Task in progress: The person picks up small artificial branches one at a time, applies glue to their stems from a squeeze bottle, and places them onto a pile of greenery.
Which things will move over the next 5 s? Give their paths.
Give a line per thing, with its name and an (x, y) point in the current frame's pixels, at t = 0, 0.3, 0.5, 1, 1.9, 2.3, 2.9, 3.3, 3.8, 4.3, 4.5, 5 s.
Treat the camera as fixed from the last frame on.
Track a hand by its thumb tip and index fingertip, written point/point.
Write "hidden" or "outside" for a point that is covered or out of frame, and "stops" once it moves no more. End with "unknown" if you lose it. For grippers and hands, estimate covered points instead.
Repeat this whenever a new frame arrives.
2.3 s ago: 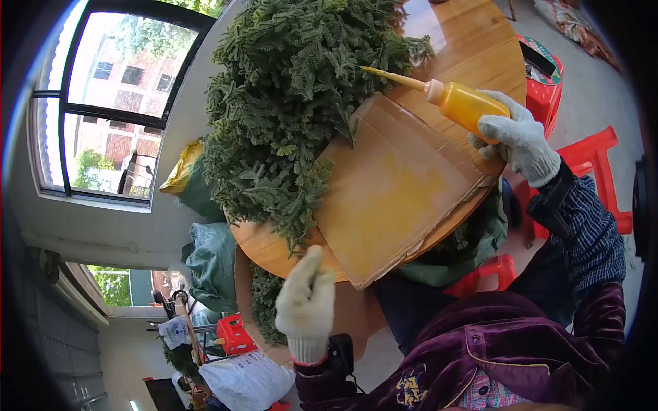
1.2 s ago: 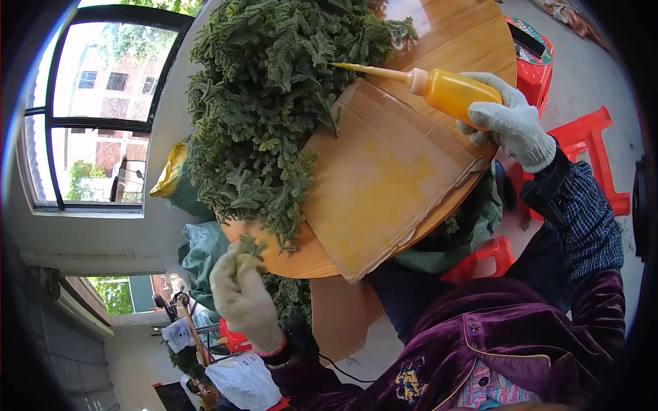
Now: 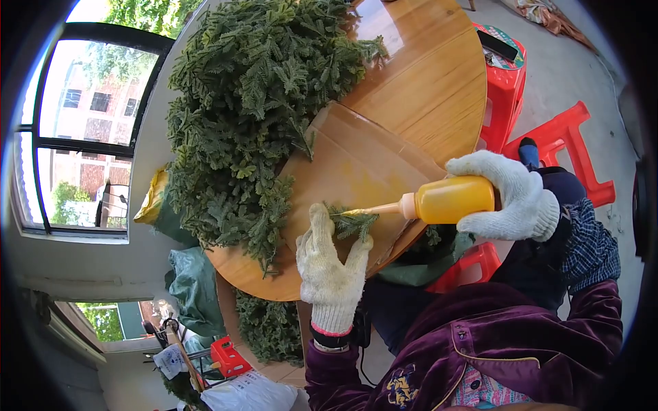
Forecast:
yellow squeeze bottle: (448, 200) (435, 218) (428, 210) (429, 213) (414, 216) (421, 207) (440, 198) (453, 182) (469, 161) (482, 155) (486, 158) (456, 152)
small artificial fir sprig: (352, 222) (353, 219) (353, 217) (357, 215) (362, 218) (364, 218) (364, 220) (367, 221) (369, 220) (370, 218) (368, 218) (394, 248)
left hand: (364, 242)/(316, 210) (366, 242)/(309, 209) (368, 239)/(304, 209) (368, 236)/(312, 208) (367, 236)/(325, 207) (368, 236)/(329, 207) (369, 238)/(329, 208) (369, 239)/(333, 207) (367, 240)/(333, 206) (370, 239)/(333, 205) (367, 241)/(333, 205) (383, 266)/(364, 239)
right hand: (464, 225)/(454, 163) (449, 247)/(440, 183) (444, 241)/(434, 177) (442, 240)/(434, 181) (444, 239)/(411, 195) (450, 229)/(421, 186) (466, 220)/(435, 177) (483, 202)/(446, 161) (494, 174)/(460, 142) (502, 175)/(473, 132) (506, 181)/(477, 135) (475, 173)/(447, 125)

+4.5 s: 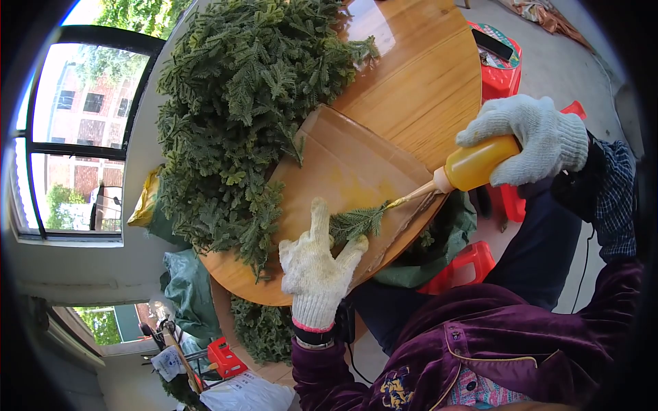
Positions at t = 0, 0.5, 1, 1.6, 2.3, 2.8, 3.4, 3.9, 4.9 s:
yellow squeeze bottle: (476, 163) (445, 159) (416, 144) (413, 137) (414, 140) (410, 155) (432, 240) (404, 245) (400, 245)
small artificial fir sprig: (357, 222) (383, 253) hidden hidden hidden hidden hidden hidden hidden
small artificial fir sprig: hidden hidden hidden (251, 240) (246, 269) (340, 253) (344, 249) (338, 245) (346, 245)
left hand: (356, 245)/(321, 209) (372, 270)/(353, 244) (397, 280)/(385, 266) (271, 255)/(245, 242) (229, 283)/(223, 262) (306, 270)/(277, 254) (350, 269)/(302, 249) (357, 265)/(297, 248) (361, 261)/(307, 242)
right hand: (496, 186)/(467, 140) (463, 181)/(436, 130) (430, 157)/(410, 121) (427, 155)/(410, 118) (430, 160)/(411, 123) (424, 177)/(410, 131) (450, 271)/(436, 208) (429, 273)/(401, 226) (431, 267)/(393, 234)

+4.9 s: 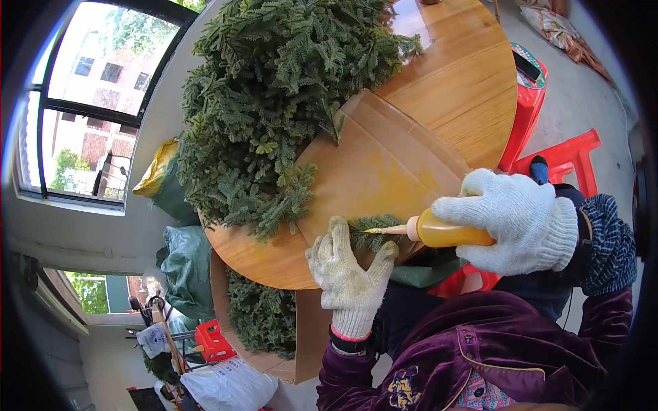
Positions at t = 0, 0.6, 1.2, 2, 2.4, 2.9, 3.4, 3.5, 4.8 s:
yellow squeeze bottle: (445, 228) (476, 223) (504, 223) (493, 139) (452, 92) (453, 100) (452, 104) (449, 104) (450, 98)
small artificial fir sprig: (374, 231) (373, 231) (373, 231) (446, 302) hidden hidden hidden hidden hidden
small artificial fir sprig: hidden hidden hidden hidden (270, 217) (270, 217) (272, 222) (284, 222) (343, 204)
left hand: (390, 248)/(338, 222) (388, 247)/(340, 224) (388, 249)/(339, 223) (436, 306)/(428, 272) (434, 293)/(429, 265) (255, 240)/(230, 219) (263, 249)/(258, 236) (272, 250)/(266, 237) (313, 239)/(305, 219)
right hand: (472, 253)/(442, 215) (497, 244)/(475, 206) (520, 243)/(503, 206) (508, 158)/(487, 115) (465, 105)/(449, 81) (463, 119)/(450, 86) (463, 123)/(448, 95) (462, 124)/(447, 97) (466, 116)/(451, 98)

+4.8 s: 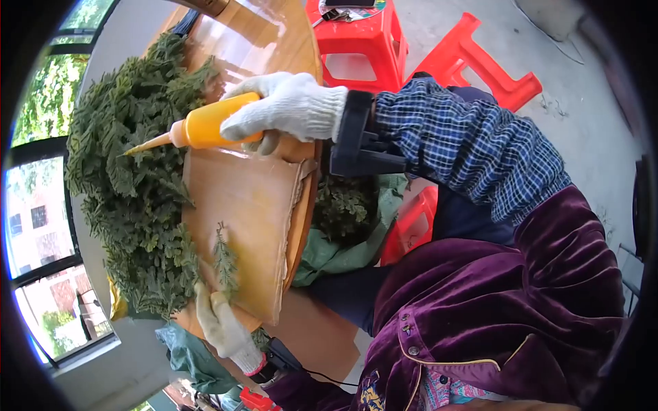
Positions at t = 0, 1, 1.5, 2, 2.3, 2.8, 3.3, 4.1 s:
yellow squeeze bottle: (216, 122) (224, 121) (274, 115) (368, 62) (307, 100) (251, 165) (254, 212) (253, 226)
small artificial fir sprig: (224, 262) (224, 262) (224, 262) (224, 262) (224, 262) (224, 262) (239, 261) (239, 265)
left hand: (219, 296)/(208, 282) (294, 269)/(262, 256) (296, 266)/(260, 254) (290, 266)/(259, 253) (297, 266)/(263, 256) (224, 295)/(198, 293) (233, 293)/(213, 278) (242, 292)/(211, 283)
right hand: (229, 132)/(229, 114) (233, 136)/(232, 104) (286, 107)/(268, 108) (392, 50)/(352, 66) (330, 105)/(300, 94) (258, 182)/(251, 136) (274, 228)/(240, 181) (273, 239)/(239, 202)

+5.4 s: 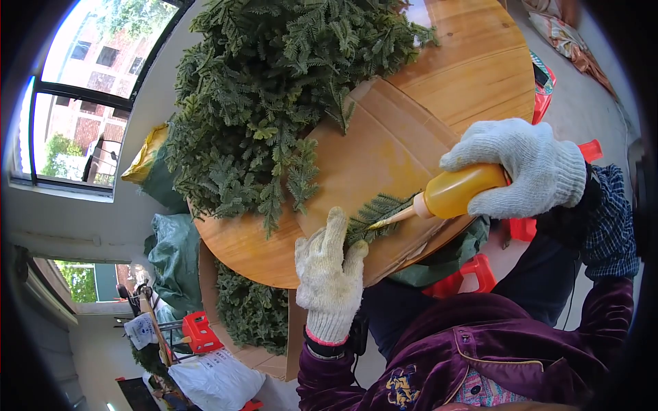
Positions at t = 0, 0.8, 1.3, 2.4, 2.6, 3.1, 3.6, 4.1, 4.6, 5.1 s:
yellow squeeze bottle: (458, 191) (460, 183) (449, 184) (500, 172) (509, 175) (526, 183) (515, 126) (480, 103) (477, 117) (477, 120)
small artificial fir sprig: (377, 217) (376, 216) (379, 216) (384, 215) (384, 215) (384, 213) (458, 316) hidden hidden hidden
small artificial fir sprig: hidden hidden hidden hidden hidden hidden hidden (306, 182) (307, 173) (323, 190)
left hand: (359, 247)/(335, 213) (356, 246)/(338, 204) (361, 247)/(344, 207) (359, 246)/(350, 209) (356, 246)/(350, 210) (344, 241)/(348, 211) (411, 323)/(421, 300) (430, 302)/(428, 279) (304, 204)/(285, 174) (305, 224)/(272, 193)
right hand: (479, 211)/(454, 162) (480, 206)/(459, 149) (467, 207)/(445, 156) (516, 189)/(500, 141) (524, 193)/(511, 146) (538, 200)/(527, 155) (544, 131)/(506, 106) (502, 106)/(474, 90) (500, 130)/(474, 96) (500, 134)/(473, 99)

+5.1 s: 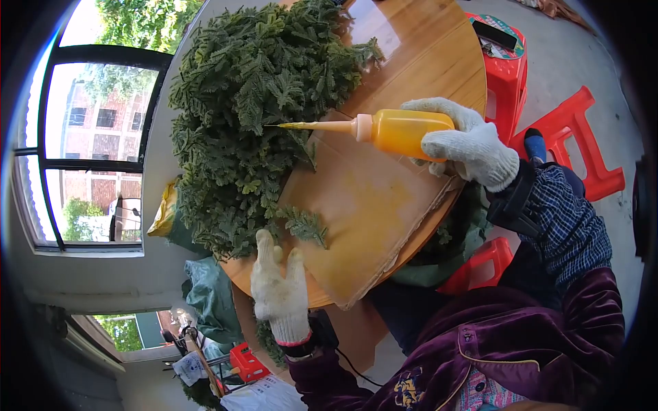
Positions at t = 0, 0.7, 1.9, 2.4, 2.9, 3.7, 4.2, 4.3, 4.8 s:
yellow squeeze bottle: (407, 134) (405, 144) (371, 247) (370, 248) (355, 258) (356, 251) (375, 245) (379, 245) (404, 253)
small artificial fir sprig: (304, 225) (327, 247) hidden (322, 245) (322, 243) (329, 238) (334, 235) stops
left hand: (294, 256)/(263, 236) (348, 255)/(297, 235) unknown
right hand: (425, 144)/(407, 110) (422, 159)/(407, 120) (384, 266)/(372, 222) (384, 267)/(370, 227) (368, 276)/(349, 247) (371, 270)/(349, 237) (393, 265)/(372, 230) (397, 265)/(377, 228) (420, 276)/(402, 233)

